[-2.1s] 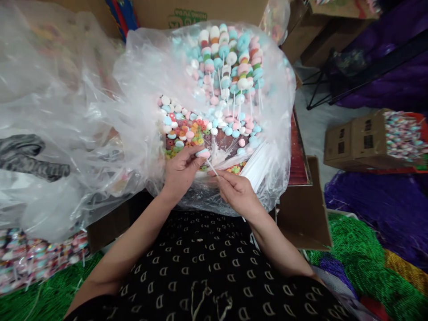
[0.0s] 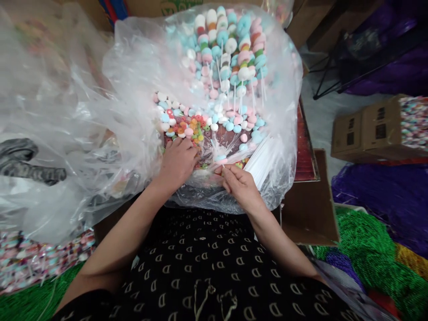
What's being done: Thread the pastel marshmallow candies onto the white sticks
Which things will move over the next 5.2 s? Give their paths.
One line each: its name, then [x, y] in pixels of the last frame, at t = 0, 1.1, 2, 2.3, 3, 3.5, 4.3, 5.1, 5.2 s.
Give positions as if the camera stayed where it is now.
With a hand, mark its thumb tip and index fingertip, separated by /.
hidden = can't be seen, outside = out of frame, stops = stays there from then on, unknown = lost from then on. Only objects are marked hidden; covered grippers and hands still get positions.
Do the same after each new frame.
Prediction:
white stick: [220, 158] [206, 162] [223, 155] [219, 157] [212, 162] [209, 162] [213, 157] [242, 129] [242, 129]
blue and pink marshmallow: [221, 159] [210, 167] [224, 158] [220, 160] [216, 167] [212, 167] [215, 162] [241, 128] [241, 128]
orange gummy ring: hidden [198, 144] [222, 153] [218, 156] [213, 162] [210, 163] hidden hidden hidden
dark orange gummy ring: hidden hidden hidden hidden [200, 145] [201, 145] [212, 157] [219, 145] [220, 143]
left hand: [198, 156]/[197, 155] [198, 143]/[195, 140] [197, 145]/[200, 141] [199, 152]/[200, 154] [200, 147]/[195, 145] [205, 144]/[197, 143] [211, 157]/[214, 157] [189, 137]/[189, 135] [188, 136]/[188, 135]
right hand: [219, 166]/[216, 174] [211, 176]/[208, 183] [222, 163]/[216, 171] [221, 167]/[215, 175] [214, 173]/[210, 180] [212, 174]/[209, 182] [212, 165]/[206, 175] [243, 137]/[243, 136] [245, 138]/[243, 137]

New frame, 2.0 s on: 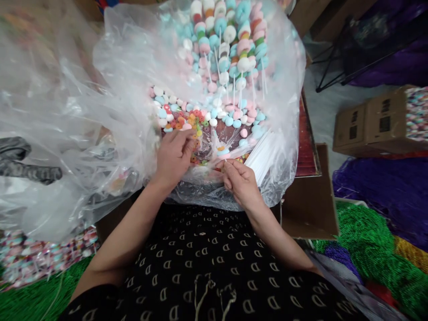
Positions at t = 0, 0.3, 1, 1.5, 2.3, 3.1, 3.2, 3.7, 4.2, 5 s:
white stick: [223, 152] [218, 153] [211, 159] [208, 159] [212, 153] [242, 124] [242, 124] [227, 140] stops
blue and pink marshmallow: [223, 154] [219, 156] [215, 163] [211, 164] [215, 159] [242, 123] [241, 123] [227, 138] stops
orange gummy ring: [221, 149] [217, 152] [212, 159] [209, 160] hidden hidden hidden [225, 133] [228, 131] [226, 129]
dark orange gummy ring: hidden hidden [199, 141] [199, 141] [211, 153] [218, 141] [219, 139] [224, 131] [228, 129] [225, 128]
pink marshmallow: [187, 127] [187, 127] [187, 127] [187, 127] [187, 127] [187, 129] [186, 128] [216, 146] [216, 152] [213, 152]
left hand: [196, 141]/[199, 137] [199, 148]/[199, 151] [198, 144]/[193, 141] [203, 140]/[195, 140] [210, 153]/[214, 153] [188, 133]/[188, 132] [186, 132]/[186, 131] [216, 148]/[213, 145] [212, 147]/[209, 146] [217, 152]/[214, 149]
right hand: [222, 159]/[216, 168] [220, 163]/[215, 172] [213, 169]/[210, 177] [211, 171]/[208, 179] [211, 162]/[205, 171] [243, 133]/[243, 132] [245, 133]/[243, 133] [215, 147]/[220, 149] [213, 151]/[215, 150] [216, 149]/[214, 149]

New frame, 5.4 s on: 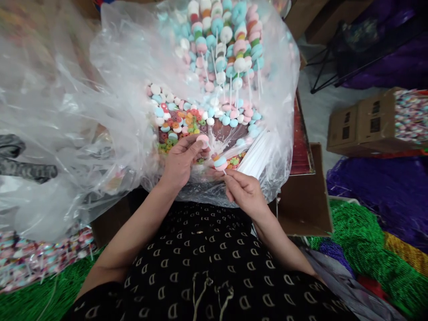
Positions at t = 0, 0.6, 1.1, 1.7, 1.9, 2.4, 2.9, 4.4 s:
white stick: [219, 161] [217, 161] [213, 164] [218, 156] [214, 155] [213, 168] [233, 147] [205, 160]
blue and pink marshmallow: [221, 163] [219, 164] [213, 165] [219, 157] [215, 158] [212, 165] [233, 152] [209, 166]
orange gummy ring: [218, 159] [216, 159] [211, 160] [217, 152] [213, 152] [222, 149] [233, 147] [206, 161]
dark orange gummy ring: [217, 157] [215, 157] [210, 158] [216, 150] [211, 150] [221, 147] [232, 144] [205, 160]
pink marshmallow: [203, 140] [203, 142] [205, 146] [213, 146] [208, 143] [212, 153] [230, 137] [200, 154]
left hand: [205, 141]/[202, 137] [206, 146]/[205, 139] [202, 150]/[206, 141] [211, 154]/[214, 143] [197, 138]/[199, 129] [216, 143]/[212, 151] [210, 139]/[212, 133] [185, 135]/[183, 138]
right hand: [222, 177]/[214, 179] [221, 175]/[211, 176] [213, 175]/[204, 180] [217, 164]/[209, 171] [214, 166]/[207, 172] [212, 172]/[208, 181] [229, 157]/[222, 164] [208, 171]/[204, 179]

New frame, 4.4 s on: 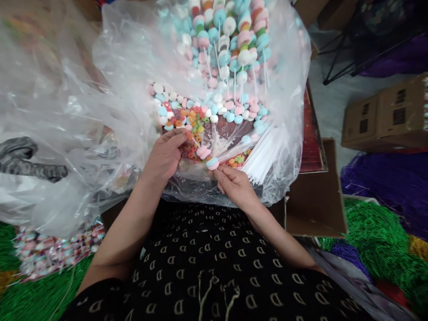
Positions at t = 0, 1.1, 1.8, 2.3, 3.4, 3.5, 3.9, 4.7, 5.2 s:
white stick: [208, 159] [210, 157] [209, 159] [210, 161] [215, 158] [217, 155] [225, 149] [220, 153] [212, 158]
blue and pink marshmallow: [213, 164] [216, 164] [214, 165] [214, 167] [218, 162] [221, 160] [228, 156] [224, 159] [216, 164]
orange gummy ring: [209, 160] [211, 159] [210, 160] [211, 161] [215, 158] [218, 156] [226, 151] [222, 154] [213, 158]
dark orange gummy ring: [208, 158] [210, 157] [209, 158] [210, 160] [214, 156] [217, 154] [225, 149] [220, 152] [211, 156]
pink marshmallow: [203, 152] [205, 152] [204, 154] [206, 155] [211, 153] [213, 150] [221, 143] [217, 147] [207, 152]
red gummy ring: [187, 135] [185, 134] [193, 138] [194, 140] [207, 150] [210, 145] [219, 137] [213, 141] [202, 145]
left hand: [188, 133]/[186, 136] [186, 131]/[185, 133] [197, 138]/[189, 137] [198, 140]/[189, 138] [202, 153]/[208, 150] [198, 148]/[205, 142] [192, 140]/[193, 141] [188, 139]/[192, 137] [194, 133]/[191, 132]
right hand: [211, 170]/[208, 178] [213, 170]/[209, 177] [213, 171]/[209, 180] [213, 174]/[209, 182] [216, 167]/[212, 177] [220, 165]/[214, 174] [228, 162]/[220, 168] [224, 165]/[217, 175] [214, 169]/[212, 179]

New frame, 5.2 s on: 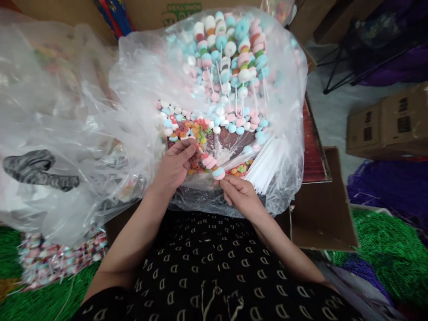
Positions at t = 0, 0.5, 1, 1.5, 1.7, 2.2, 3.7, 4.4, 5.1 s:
white stick: [215, 169] [236, 159] [260, 155] [256, 154] [255, 154] [257, 154] [254, 153] [251, 155] [239, 160]
blue and pink marshmallow: [219, 174] [240, 165] [262, 162] [258, 161] [257, 161] [258, 160] [255, 160] [253, 162] [242, 167]
orange gummy ring: [215, 169] [237, 160] [261, 156] [256, 155] [255, 155] [257, 154] [254, 154] [252, 156] [239, 161]
dark orange gummy ring: [214, 167] [236, 158] [259, 154] [255, 153] [254, 153] [257, 152] [254, 153] [251, 154] [239, 160]
pink marshmallow: [210, 162] [232, 152] [258, 147] [253, 147] [253, 146] [255, 145] [252, 146] [248, 147] [235, 153]
red gummy ring: [205, 156] [229, 146] [255, 140] [251, 139] [250, 139] [253, 138] [249, 139] [246, 140] [232, 146]
left hand: [197, 145]/[194, 143] [193, 151]/[193, 147] [225, 157]/[231, 156] [196, 152]/[197, 154] [201, 153]/[197, 155] [205, 157]/[205, 160] [192, 172]/[192, 171] [184, 177]/[185, 172] [190, 168]/[194, 164]
right hand: [217, 179]/[214, 189] [238, 171]/[231, 178] [260, 167]/[251, 174] [255, 167]/[248, 174] [254, 167]/[247, 174] [257, 166]/[249, 175] [252, 166]/[246, 171] [251, 169]/[245, 176] [240, 175]/[235, 182]

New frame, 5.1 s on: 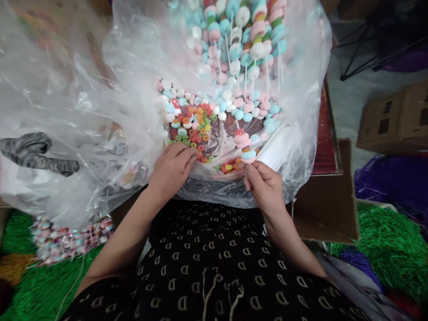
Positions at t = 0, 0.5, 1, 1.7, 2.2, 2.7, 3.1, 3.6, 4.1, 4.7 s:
white stick: [245, 149] [242, 151] [237, 152] [218, 164] [216, 164] [224, 154] [210, 119] [185, 120] [200, 107] [208, 114]
blue and pink marshmallow: [249, 156] [245, 159] [240, 159] [222, 168] [220, 170] [229, 161] [215, 126] [189, 123] [204, 112] [211, 120]
orange gummy ring: [246, 150] [243, 152] [237, 153] [218, 164] [216, 164] [225, 155] [210, 119] [185, 120] [200, 107] [208, 113]
dark orange gummy ring: [245, 148] [242, 150] [236, 151] [217, 162] [215, 163] [224, 153] [209, 117] [183, 119] [198, 105] [207, 111]
pink marshmallow: [242, 141] [239, 143] [234, 145] [213, 157] [212, 157] [220, 148] [203, 112] [178, 116] [193, 99] [203, 105]
red gummy ring: [239, 133] [235, 135] [230, 137] [207, 152] [208, 150] [217, 142] [196, 106] [173, 115] [188, 93] [199, 96]
red gummy ring: hidden hidden [193, 144] [203, 149] [206, 147] [215, 139] [194, 103] [171, 114] [186, 89] [197, 93]
blue and white marshmallow: [182, 133] [182, 133] [182, 133] [182, 133] [182, 133] [182, 133] [184, 132] [187, 131] [190, 129] [199, 136]
left hand: [193, 157]/[198, 153] [192, 156]/[196, 156] [192, 147]/[193, 144] [203, 147]/[202, 144] [206, 136]/[207, 137] unknown
right hand: [246, 164]/[240, 171] [242, 166]/[238, 175] [238, 166]/[230, 172] [222, 176]/[219, 186] [221, 179]/[215, 187] [226, 167]/[218, 175] [210, 133]/[213, 146] [195, 125]/[194, 128] [197, 126]/[204, 131] [198, 136]/[200, 131]

